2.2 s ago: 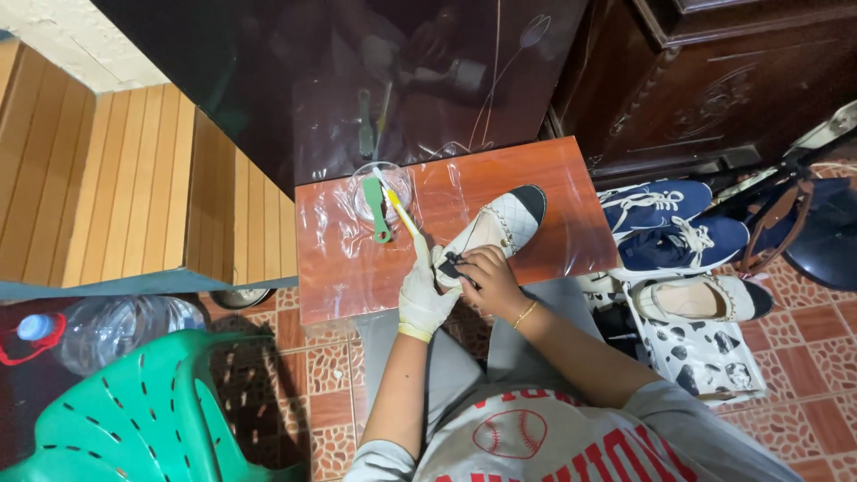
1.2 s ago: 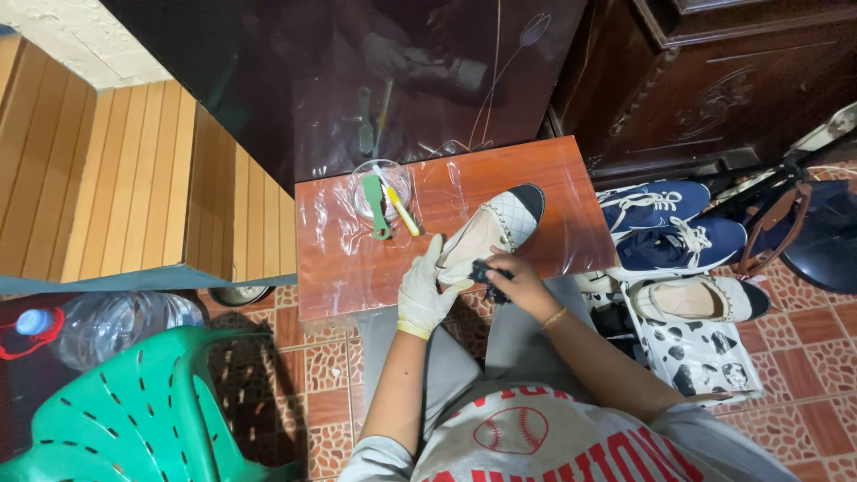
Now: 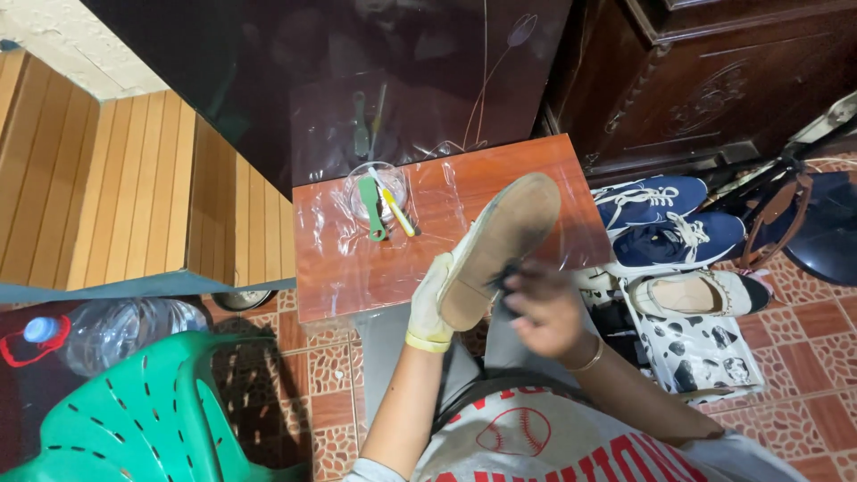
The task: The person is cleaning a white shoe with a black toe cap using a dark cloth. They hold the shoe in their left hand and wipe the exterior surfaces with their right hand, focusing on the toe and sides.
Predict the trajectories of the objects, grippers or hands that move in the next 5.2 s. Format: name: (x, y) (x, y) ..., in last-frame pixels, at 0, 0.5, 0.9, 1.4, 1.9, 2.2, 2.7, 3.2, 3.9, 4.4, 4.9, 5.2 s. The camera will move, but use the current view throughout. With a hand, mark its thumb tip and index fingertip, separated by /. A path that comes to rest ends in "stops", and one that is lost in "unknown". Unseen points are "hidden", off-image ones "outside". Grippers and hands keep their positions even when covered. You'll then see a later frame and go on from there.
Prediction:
white flat shoe with black toe cap: (497, 250) (497, 256) (504, 264) (516, 263) (507, 236) (497, 232) (485, 227) (483, 229) (474, 229) stops
dark patterned cloth: (510, 281) (568, 246) (547, 283) (551, 282) (541, 254) (498, 261) (483, 242) (481, 244) (468, 229) (477, 238) (466, 232) (467, 225)
left hand: (454, 257)/(478, 258) (438, 258)/(467, 249) (451, 263)/(480, 258) (451, 260)/(454, 255) (488, 282)/(474, 248) (470, 252)/(488, 247) (457, 252)/(486, 259) (457, 253)/(473, 248) (440, 251)/(469, 254) (437, 246)/(477, 253) (440, 250)/(471, 252) (440, 244)/(474, 242)
right hand: (512, 320)/(506, 301) (598, 233)/(601, 219) (546, 242)/(542, 227) (557, 249)/(545, 245) (513, 257)/(531, 237) (498, 279)/(499, 239) (479, 255)/(493, 243) (487, 259)/(485, 245) (471, 252)/(470, 236) (487, 248)/(483, 232) (463, 257)/(472, 233) (477, 247)/(464, 227)

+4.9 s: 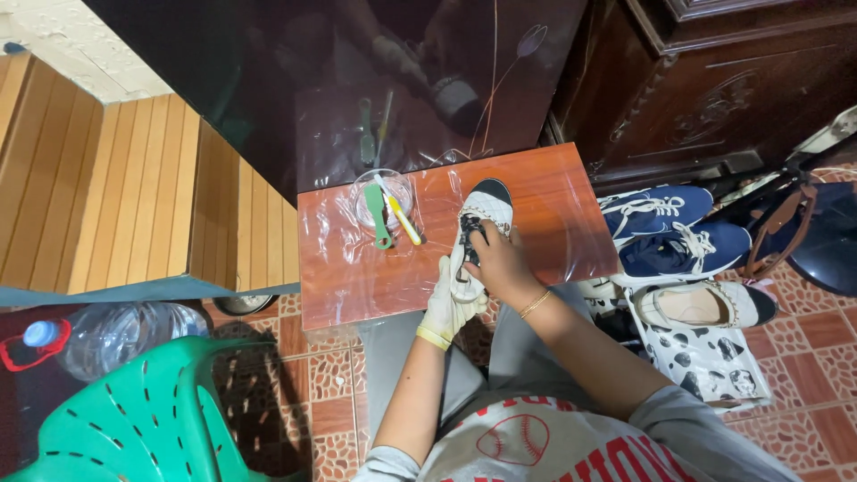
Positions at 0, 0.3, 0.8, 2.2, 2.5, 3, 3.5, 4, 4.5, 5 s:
white flat shoe with black toe cap: (478, 236) (478, 236) (476, 235) (479, 238) (480, 240) (480, 239) (482, 242) (482, 236) (485, 238) (496, 236)
dark patterned cloth: (470, 236) (471, 229) (471, 229) (477, 233) (470, 264) (463, 265) (471, 268) (474, 243) (472, 257) (497, 244)
left hand: (443, 254)/(475, 256) (444, 248)/(478, 246) (437, 249)/(475, 242) (434, 247)/(473, 248) (439, 258)/(468, 258) (438, 255)/(470, 259) (438, 252)/(476, 259) (439, 255)/(479, 257) (449, 256)/(472, 254) (477, 278)/(470, 271)
right hand: (467, 261)/(476, 237) (480, 251)/(468, 231) (477, 252)/(472, 246) (486, 261)/(485, 265) (490, 283)/(483, 284) (464, 280)/(461, 265) (469, 287)/(467, 243) (473, 256)/(474, 226) (467, 264)/(471, 239) (494, 245)/(501, 220)

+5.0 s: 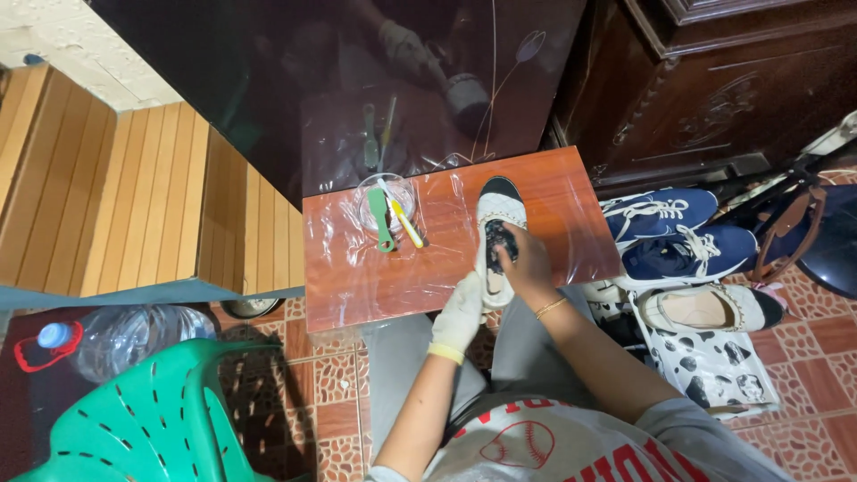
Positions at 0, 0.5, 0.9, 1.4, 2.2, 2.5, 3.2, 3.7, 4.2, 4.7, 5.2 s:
dark patterned cloth: (499, 245) (499, 230) (470, 247) (475, 254) (464, 272) (465, 270) (465, 269) (469, 273) (476, 277) (483, 265) (470, 270)
left hand: (479, 279)/(472, 272) (487, 284)/(455, 254) (484, 285)/(455, 252) (485, 283)/(452, 251) (468, 281)/(452, 250) (466, 282)/(452, 250) (464, 282)/(451, 251) (462, 286)/(452, 252) (472, 287)/(452, 253) (476, 292)/(451, 254) (473, 284)/(452, 253)
right hand: (497, 246)/(503, 221) (511, 219)/(519, 204) (468, 260)/(474, 244) (467, 257)/(472, 247) (458, 286)/(459, 268) (460, 286)/(464, 262) (460, 283)/(464, 260) (463, 284)/(467, 268) (469, 285)/(471, 270) (476, 267)/(481, 257) (466, 280)/(464, 259)

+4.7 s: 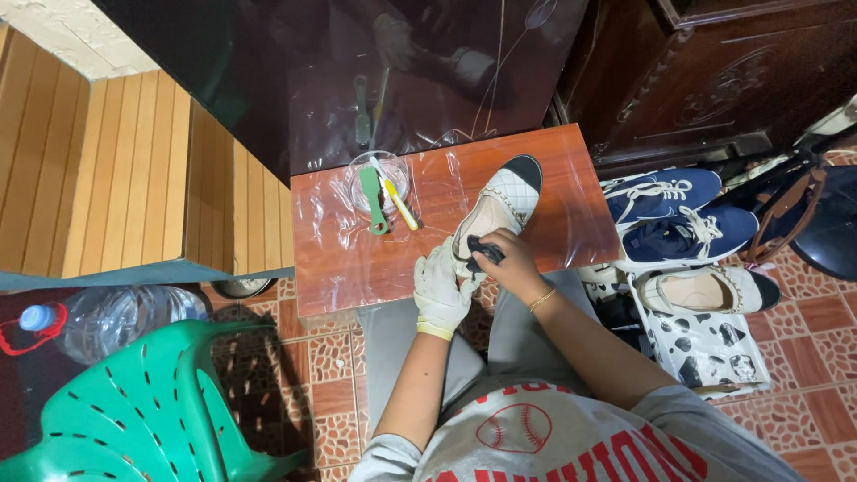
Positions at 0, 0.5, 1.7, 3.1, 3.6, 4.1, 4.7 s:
dark patterned cloth: (483, 252) (470, 257) (513, 175) (503, 154) (513, 151) (537, 175) (541, 201)
right hand: (476, 254)/(481, 243) (466, 267)/(464, 246) (518, 189)/(506, 172) (498, 154)/(504, 149) (515, 154)/(513, 145) (532, 185)/(531, 162) (533, 212)/(533, 188)

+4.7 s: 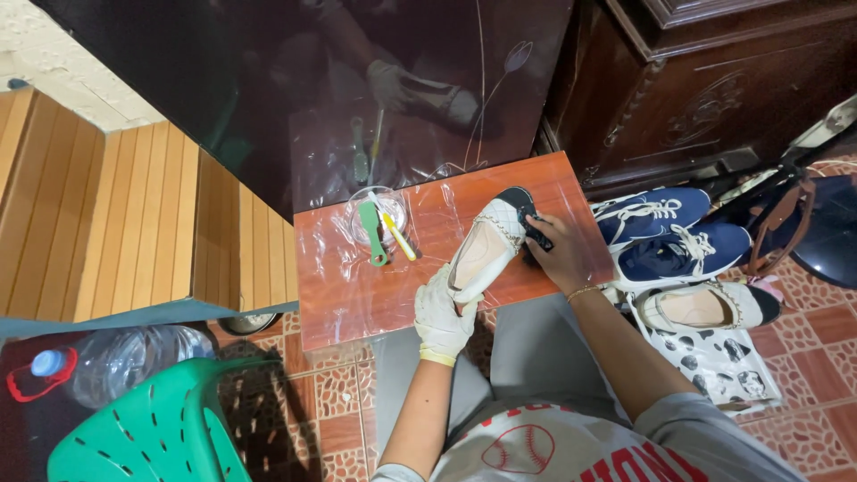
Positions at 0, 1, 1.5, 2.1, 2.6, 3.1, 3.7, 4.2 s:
dark patterned cloth: (534, 229) (534, 229) (535, 236) (535, 237) (551, 204) (505, 196) (511, 207) (502, 211)
left hand: (482, 296)/(448, 267) (480, 293)/(451, 264) (479, 282)/(461, 274) (472, 286)/(455, 272) (468, 283)/(454, 275) (464, 278)/(454, 271) (459, 289)/(452, 267) (459, 288)/(451, 264)
right hand: (527, 240)/(526, 217) (526, 239)/(529, 214) (526, 242)/(530, 218) (525, 244)/(529, 220) (546, 210)/(551, 201) (505, 203)/(498, 190) (506, 204)/(513, 210) (500, 212)/(501, 209)

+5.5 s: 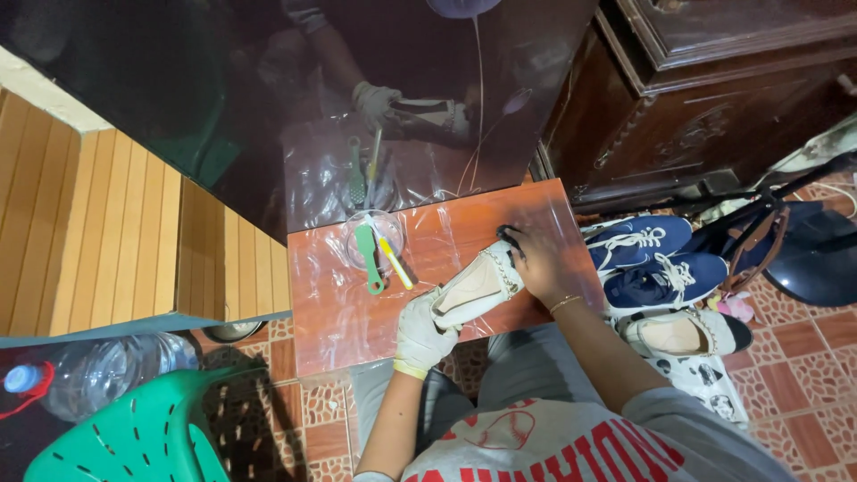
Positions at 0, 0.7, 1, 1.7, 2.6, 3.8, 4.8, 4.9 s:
dark patterned cloth: (509, 236) (517, 264) (522, 247) (521, 245) (531, 267) (533, 281) (498, 266) (499, 264)
right hand: (509, 244)/(502, 229) (515, 274)/(509, 253) (524, 257)/(522, 239) (522, 254)/(517, 236) (527, 282)/(527, 251) (526, 300)/(529, 265) (493, 286)/(496, 257) (501, 277)/(497, 255)

